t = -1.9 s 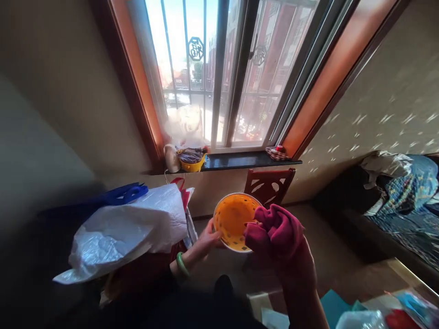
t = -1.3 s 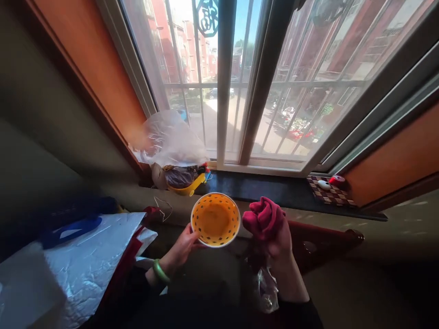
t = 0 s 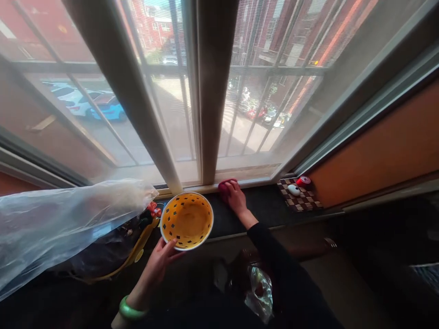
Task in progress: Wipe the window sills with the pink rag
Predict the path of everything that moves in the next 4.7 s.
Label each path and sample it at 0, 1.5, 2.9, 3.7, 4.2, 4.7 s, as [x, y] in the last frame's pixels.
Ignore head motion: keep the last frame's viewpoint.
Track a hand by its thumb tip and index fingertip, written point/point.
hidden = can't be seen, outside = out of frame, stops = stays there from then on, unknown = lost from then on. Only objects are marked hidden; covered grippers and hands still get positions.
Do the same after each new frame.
yellow perforated bowl: [187, 220] [192, 213] [190, 215] [202, 213] [228, 216] [219, 215]
pink rag: [225, 188] [271, 192] [237, 199] [302, 228] [315, 225] [327, 223]
left hand: [178, 238]/[175, 233] [183, 231]/[182, 227] [183, 234]/[181, 227] [196, 231]/[193, 224] [220, 229]/[214, 223] [214, 227]/[207, 222]
right hand: [231, 192]/[228, 183] [261, 199]/[265, 191] [238, 211]/[236, 200] [316, 219]/[315, 213] unknown

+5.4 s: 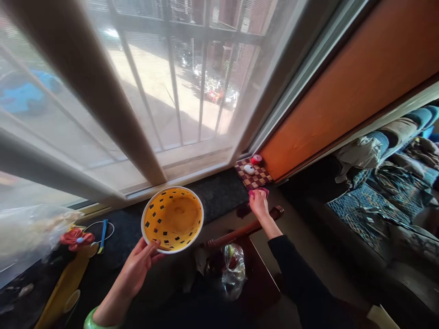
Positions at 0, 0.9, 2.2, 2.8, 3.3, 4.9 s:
yellow perforated bowl: [172, 219] [124, 255] outside [121, 325] [120, 328] outside
pink rag: [252, 199] hidden [132, 245] stops
large clear plastic bag: [33, 238] [33, 238] [33, 238] [33, 238] [33, 238] [1, 217]
small blue and yellow stick: [104, 235] [104, 235] [104, 235] [108, 245] [111, 255] hidden
left hand: [162, 240]/[159, 233] [109, 288]/[111, 274] outside outside outside outside

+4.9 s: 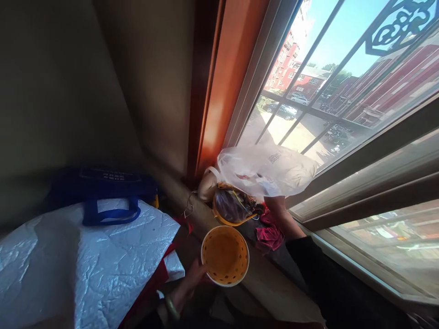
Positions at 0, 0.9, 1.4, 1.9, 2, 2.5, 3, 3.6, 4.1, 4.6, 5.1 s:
yellow perforated bowl: [225, 256] [227, 258] [232, 259] [239, 258] [246, 266] [232, 266] [226, 264] [227, 264] [230, 262] [231, 263] [246, 268]
large clear plastic bag: [266, 171] [339, 152] outside outside outside [357, 175] [284, 154] stops
curved brown banana-like object: [237, 193] [237, 193] [237, 193] [237, 193] [237, 193] [237, 193] [237, 193] [237, 188] [237, 192] [242, 195] outside
left hand: [215, 263]/[211, 253] [216, 266]/[213, 259] [218, 268]/[217, 259] [229, 269]/[226, 261] [233, 273]/[228, 262] [220, 278]/[215, 267] [212, 277]/[209, 266] [213, 275]/[210, 267] [215, 273]/[213, 261] [216, 274]/[215, 264] [232, 282]/[233, 269]
right hand: [257, 184]/[255, 177] [322, 165]/[302, 170] outside/[411, 260] outside outside [322, 194]/[312, 190] unknown

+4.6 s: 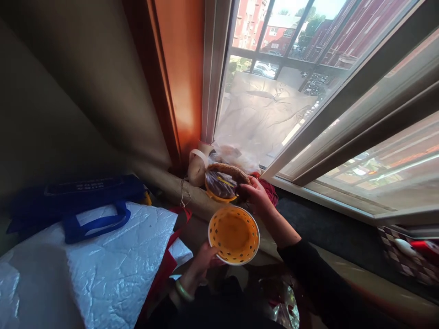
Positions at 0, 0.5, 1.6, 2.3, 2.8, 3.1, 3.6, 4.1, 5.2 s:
yellow perforated bowl: [234, 235] [248, 234] outside outside [340, 320] [265, 247] [236, 232] [234, 228] [234, 227]
pink rag: [268, 193] [268, 193] [268, 193] [268, 193] [268, 193] [268, 193] [261, 191] [278, 203] [277, 185]
curved brown banana-like object: [230, 171] [374, 265] hidden hidden hidden hidden hidden hidden hidden
left hand: [222, 248]/[220, 240] [238, 250]/[237, 239] outside outside outside/[307, 303] [254, 263]/[247, 248] [226, 242]/[221, 234] stops
right hand: [241, 185]/[241, 177] [384, 304]/[364, 283] unknown

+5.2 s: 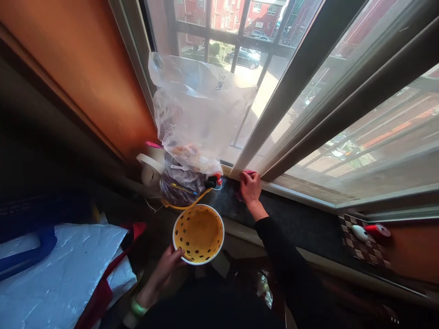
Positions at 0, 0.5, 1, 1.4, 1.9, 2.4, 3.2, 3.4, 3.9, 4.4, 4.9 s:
pink rag: [246, 183] [242, 177] [296, 201] [239, 184] [290, 201] [268, 194] [235, 191] [229, 190] [249, 155] [232, 181] [236, 184]
left hand: [186, 248]/[185, 242] [185, 247]/[183, 242] [186, 245]/[184, 237] [184, 246]/[182, 236] [184, 247]/[182, 235] [184, 244]/[183, 233] [187, 249]/[185, 242] [184, 252]/[183, 246] stops
right hand: [244, 178]/[242, 172] [238, 183]/[235, 178] [292, 199]/[295, 198] [235, 181]/[237, 181] [289, 198]/[288, 198] [289, 193]/[285, 196] [244, 183]/[254, 182] [229, 189]/[233, 182] [244, 158]/[239, 155] [231, 181]/[228, 179] [239, 179]/[233, 178]

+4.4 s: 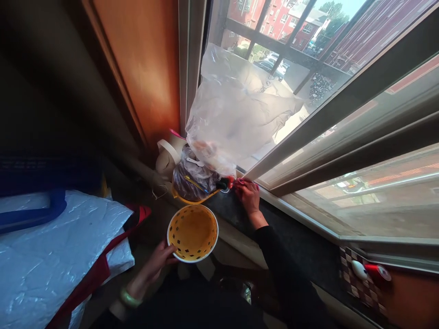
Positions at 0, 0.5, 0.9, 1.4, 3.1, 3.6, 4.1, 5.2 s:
yellow perforated bowl: [193, 233] [194, 232] [196, 231] [197, 233] hidden [202, 234] [203, 234] [207, 234]
pink rag: [241, 186] [245, 190] [244, 189] [272, 162] hidden [294, 135] [347, 89] [308, 219]
right hand: [241, 186]/[237, 183] [249, 187]/[243, 184] [247, 186]/[241, 184] [264, 167]/[267, 153] unknown

